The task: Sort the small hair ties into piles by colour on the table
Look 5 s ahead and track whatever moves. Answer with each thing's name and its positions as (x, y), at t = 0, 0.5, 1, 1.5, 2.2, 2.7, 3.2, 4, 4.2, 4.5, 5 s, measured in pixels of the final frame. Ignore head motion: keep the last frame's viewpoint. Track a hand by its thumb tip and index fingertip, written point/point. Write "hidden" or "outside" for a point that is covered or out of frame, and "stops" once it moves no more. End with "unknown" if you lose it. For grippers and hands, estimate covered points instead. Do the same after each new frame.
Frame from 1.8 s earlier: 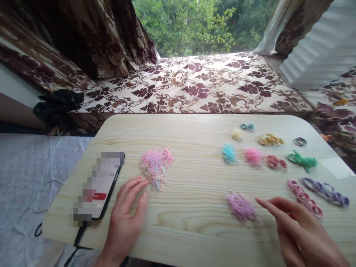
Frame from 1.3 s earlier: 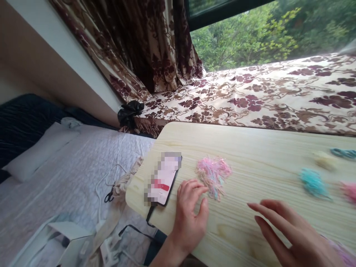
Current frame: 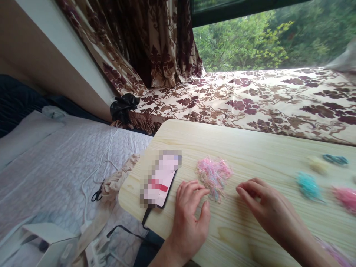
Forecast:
small pale yellow hair tie: (236, 189) (269, 197) (332, 165) hidden hidden hidden hidden hidden hidden hidden hidden
small pale yellow hair tie: hidden hidden hidden hidden hidden (222, 193) (231, 194) (239, 201) (231, 192) (233, 195) (339, 183)
left hand: (203, 201)/(211, 194) (202, 201)/(210, 193) (200, 199)/(205, 191) (200, 199)/(205, 191) (203, 202)/(210, 192) (203, 203)/(211, 193) (204, 201)/(211, 193) (212, 194)/(206, 180) (212, 194)/(206, 181) (202, 196)/(209, 192) (200, 198)/(206, 190)
right hand: (238, 185)/(239, 196) (275, 195)/(275, 207) (328, 165)/(334, 166) (353, 164)/(351, 170) (225, 192)/(226, 196) (226, 191)/(226, 196) (234, 193)/(233, 197) (233, 204)/(236, 194) (229, 195)/(232, 185) (228, 195)/(232, 191) (337, 180)/(336, 192)

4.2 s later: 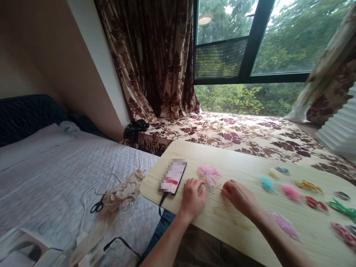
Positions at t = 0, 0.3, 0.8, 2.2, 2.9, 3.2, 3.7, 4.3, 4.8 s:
small pale yellow hair tie: (221, 190) (222, 190) (277, 178) hidden hidden hidden hidden hidden hidden
left hand: (208, 185)/(204, 178) (202, 187)/(206, 184) (200, 192)/(204, 186) (202, 191)/(207, 184) stops
right hand: (220, 191)/(222, 186) (219, 190)/(222, 189) (274, 175)/(278, 185) (225, 184)/(218, 183) (219, 198)/(210, 192) (220, 184)/(218, 187) (216, 177)/(218, 185) stops

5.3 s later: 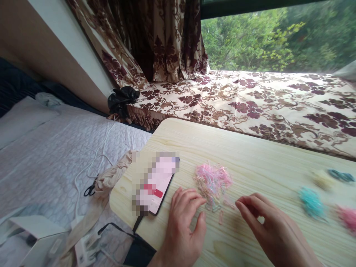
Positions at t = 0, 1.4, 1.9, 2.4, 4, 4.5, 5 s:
small pink hair tie: (232, 205) (240, 212) stops
small turquoise hair tie: hidden hidden hidden (214, 209) (214, 208) (225, 225) (225, 225)
right hand: (235, 202)/(238, 212) (323, 215)/(317, 221) (342, 206)/(335, 212) (263, 246)/(246, 219) (233, 219)/(219, 210) unknown

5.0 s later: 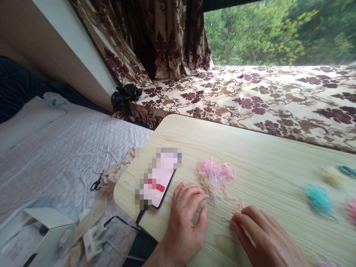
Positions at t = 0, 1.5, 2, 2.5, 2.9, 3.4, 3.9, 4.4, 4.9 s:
left hand: (201, 207)/(209, 199) (210, 198)/(206, 184) unknown
right hand: (233, 223)/(233, 227) outside outside outside (250, 259)/(242, 225) (230, 202)/(225, 178) (249, 205)/(235, 182) (242, 167)/(230, 162) (236, 166)/(231, 167)

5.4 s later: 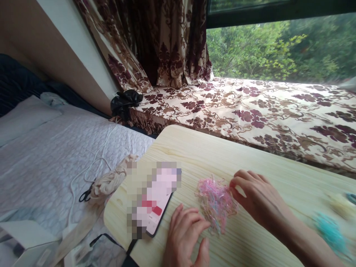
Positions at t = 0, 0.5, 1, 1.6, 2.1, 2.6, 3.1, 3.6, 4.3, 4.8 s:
small purple hair tie: (229, 188) (243, 200) (253, 210) (259, 216) (256, 218) (249, 220) (279, 244) outside outside hidden
right hand: (232, 184)/(234, 192) (252, 201)/(254, 212) (271, 220)/(270, 229) (267, 223)/(275, 236) (267, 225)/(272, 237) (261, 223)/(251, 228) (278, 243)/(276, 241) outside outside outside

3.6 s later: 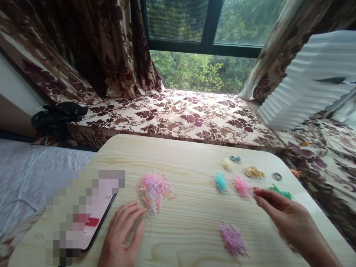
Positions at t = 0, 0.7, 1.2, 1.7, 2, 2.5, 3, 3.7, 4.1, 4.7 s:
small purple hair tie: (253, 193) (240, 236) hidden hidden hidden hidden hidden hidden hidden hidden
left hand: (139, 220)/(146, 211) (140, 219)/(146, 211) (140, 219)/(146, 212) (139, 219)/(147, 211) (140, 220)/(147, 212) (140, 218)/(147, 211) (145, 212)/(145, 204) (138, 215)/(147, 208) (138, 218)/(144, 205) (136, 221)/(143, 206)
right hand: (253, 196)/(252, 193) (243, 235)/(238, 238) (247, 228)/(239, 227) (195, 209)/(184, 206) (240, 220)/(228, 215) (249, 231)/(235, 220) (184, 233)/(169, 229) (179, 225)/(171, 222) unknown

